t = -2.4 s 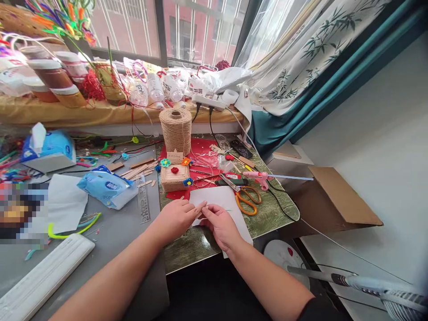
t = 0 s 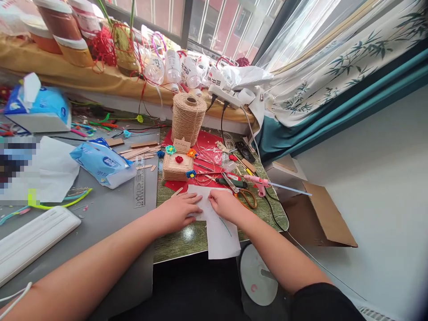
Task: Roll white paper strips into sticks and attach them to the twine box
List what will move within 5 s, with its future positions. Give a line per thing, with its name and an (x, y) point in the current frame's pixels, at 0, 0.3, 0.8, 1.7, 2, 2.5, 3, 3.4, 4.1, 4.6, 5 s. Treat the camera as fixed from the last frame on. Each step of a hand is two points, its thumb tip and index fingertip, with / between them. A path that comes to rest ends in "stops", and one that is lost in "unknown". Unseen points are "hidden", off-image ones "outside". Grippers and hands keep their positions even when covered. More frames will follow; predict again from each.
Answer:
small flat wooden stick: (209, 196) (221, 203) (213, 196) (212, 188) (211, 185) (201, 198) (200, 195) (197, 188) (208, 202) (200, 204) (203, 200)
left hand: (194, 219)/(203, 213) (194, 219)/(202, 214) (193, 219)/(203, 215) (193, 219)/(203, 214) (191, 222)/(203, 215) (199, 206)/(200, 198) (195, 205)/(195, 200) (190, 209)/(195, 199) (190, 209)/(195, 198) (201, 212)/(199, 205) (194, 207)/(193, 206)
right hand: (210, 200)/(209, 201) (223, 208)/(220, 209) (214, 194)/(211, 195) (221, 218)/(220, 221) (211, 188)/(209, 189) (205, 198)/(203, 199) (203, 190)/(201, 193) (198, 190)/(200, 195) (208, 201)/(212, 208) (202, 199)/(205, 206) (202, 198)/(205, 205)

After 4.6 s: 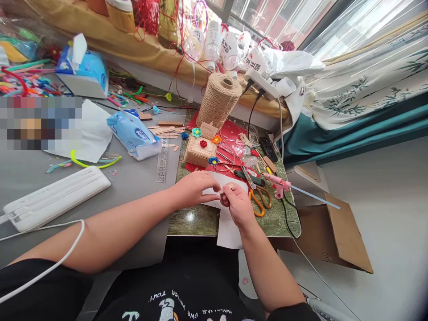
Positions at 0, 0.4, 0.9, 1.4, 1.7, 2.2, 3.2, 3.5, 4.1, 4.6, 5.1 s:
white L-shaped paper sheet: (225, 212) (225, 212) (225, 212) (225, 212) (225, 212) (225, 212) (228, 204) (232, 206) (221, 205) (218, 204) (218, 204)
small flat wooden stick: (220, 191) (223, 188) (211, 178) (212, 183) (219, 184) (231, 186) (252, 195) (238, 186) (223, 181) (221, 187) (234, 207)
left hand: (220, 198)/(218, 192) (212, 192)/(211, 191) (206, 189)/(207, 184) (205, 186)/(207, 185) (205, 186)/(206, 185) (206, 190)/(205, 185) (213, 207)/(218, 193) (216, 209)/(226, 194) (211, 202)/(216, 195) stops
right hand: (224, 186)/(224, 194) (222, 185)/(223, 193) (212, 178)/(212, 184) (213, 184)/(214, 190) (215, 192)/(219, 197) (234, 187)/(237, 196) (257, 196)/(251, 203) (241, 188)/(234, 189) (224, 186)/(221, 181) (223, 193)/(220, 191) (239, 210)/(235, 211)

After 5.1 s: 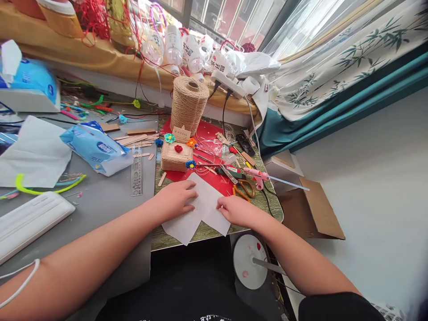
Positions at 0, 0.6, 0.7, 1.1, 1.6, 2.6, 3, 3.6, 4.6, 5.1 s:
small flat wooden stick: (218, 207) (202, 185) (201, 186) (203, 191) (210, 191) (197, 192) (198, 179) (200, 189) hidden (207, 202)
left hand: (192, 206)/(197, 198) (192, 207)/(197, 198) (192, 207)/(197, 198) (191, 206)/(196, 197) (195, 206)/(198, 196) (196, 192)/(198, 192) unknown
right hand: (223, 210)/(220, 211) (204, 188)/(200, 186) (202, 189)/(200, 190) (205, 193)/(205, 195) (213, 193)/(210, 194) (205, 192)/(202, 190) (199, 183)/(198, 183) (200, 191)/(200, 192) (209, 202)/(209, 204) (210, 204)/(209, 204)

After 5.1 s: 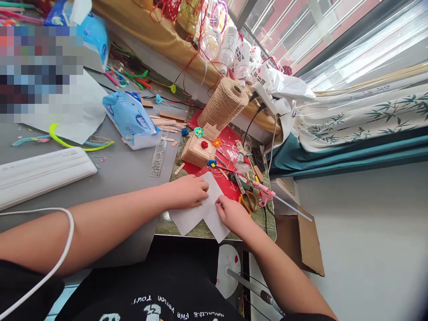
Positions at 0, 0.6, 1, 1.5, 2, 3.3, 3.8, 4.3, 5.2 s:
small flat wooden stick: (217, 202) (216, 191) (219, 200) (234, 195) (219, 195) (205, 181) (211, 193) (230, 203) (219, 195)
left hand: (202, 205)/(206, 200) (202, 203)/(208, 199) (202, 202)/(208, 199) (206, 205)/(212, 199) (219, 196)/(217, 193) unknown
right hand: (219, 205)/(218, 205) (217, 195)/(214, 195) (221, 205)/(220, 207) (234, 197)/(232, 199) (224, 195)/(223, 199) (208, 188)/(205, 182) (216, 198)/(214, 200) (230, 209)/(226, 209) (227, 191)/(222, 191)

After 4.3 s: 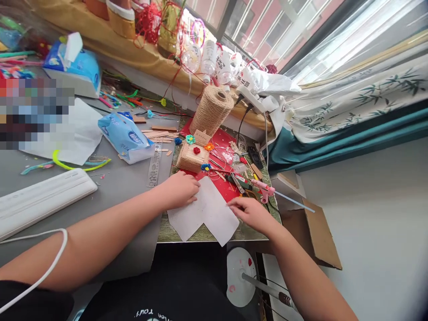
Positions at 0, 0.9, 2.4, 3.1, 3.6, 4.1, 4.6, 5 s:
small flat wooden stick: (228, 205) (215, 197) (213, 192) (216, 192) (215, 196) (212, 198) stops
small flat wooden stick: (177, 176) (177, 176) (202, 181) (210, 191) (210, 196) stops
left hand: (197, 199)/(196, 195) (213, 200)/(208, 199) (206, 185)/(200, 187) (218, 198)/(213, 199) (216, 200)/(211, 204) (216, 196)/(212, 200) stops
right hand: (229, 210)/(225, 211) (222, 193)/(217, 194) (213, 198)/(211, 194) (216, 197)/(212, 202) (208, 210)/(217, 186) (205, 209)/(215, 189) (206, 206)/(216, 186) (208, 205)/(214, 189)

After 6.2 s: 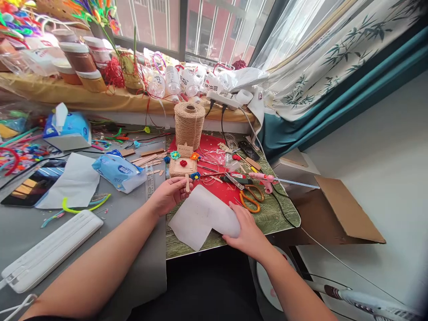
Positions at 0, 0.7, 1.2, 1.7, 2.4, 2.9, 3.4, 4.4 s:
white L-shaped paper sheet: (204, 214) (212, 211) (226, 207) (246, 173) (232, 175) stops
small flat wooden stick: (188, 184) (198, 193) (199, 194) (195, 192) (195, 187) (165, 165) (176, 169) (177, 171)
small flat wooden stick: (187, 184) (197, 193) (198, 194) (195, 192) (194, 187) (164, 165) (175, 169) (177, 171)
left hand: (188, 180)/(191, 180) (200, 194)/(199, 197) (200, 194)/(198, 199) (198, 196)/(198, 193) (197, 189)/(197, 189) (167, 166)/(165, 163) (177, 173)/(181, 168) (178, 173)/(182, 169)
right hand: (227, 235)/(229, 203) (253, 221)/(254, 231) (268, 214)/(266, 212) (279, 182)/(281, 181) (201, 202)/(201, 193) (200, 196)/(200, 197) (198, 191)/(197, 191) (203, 191)/(201, 189)

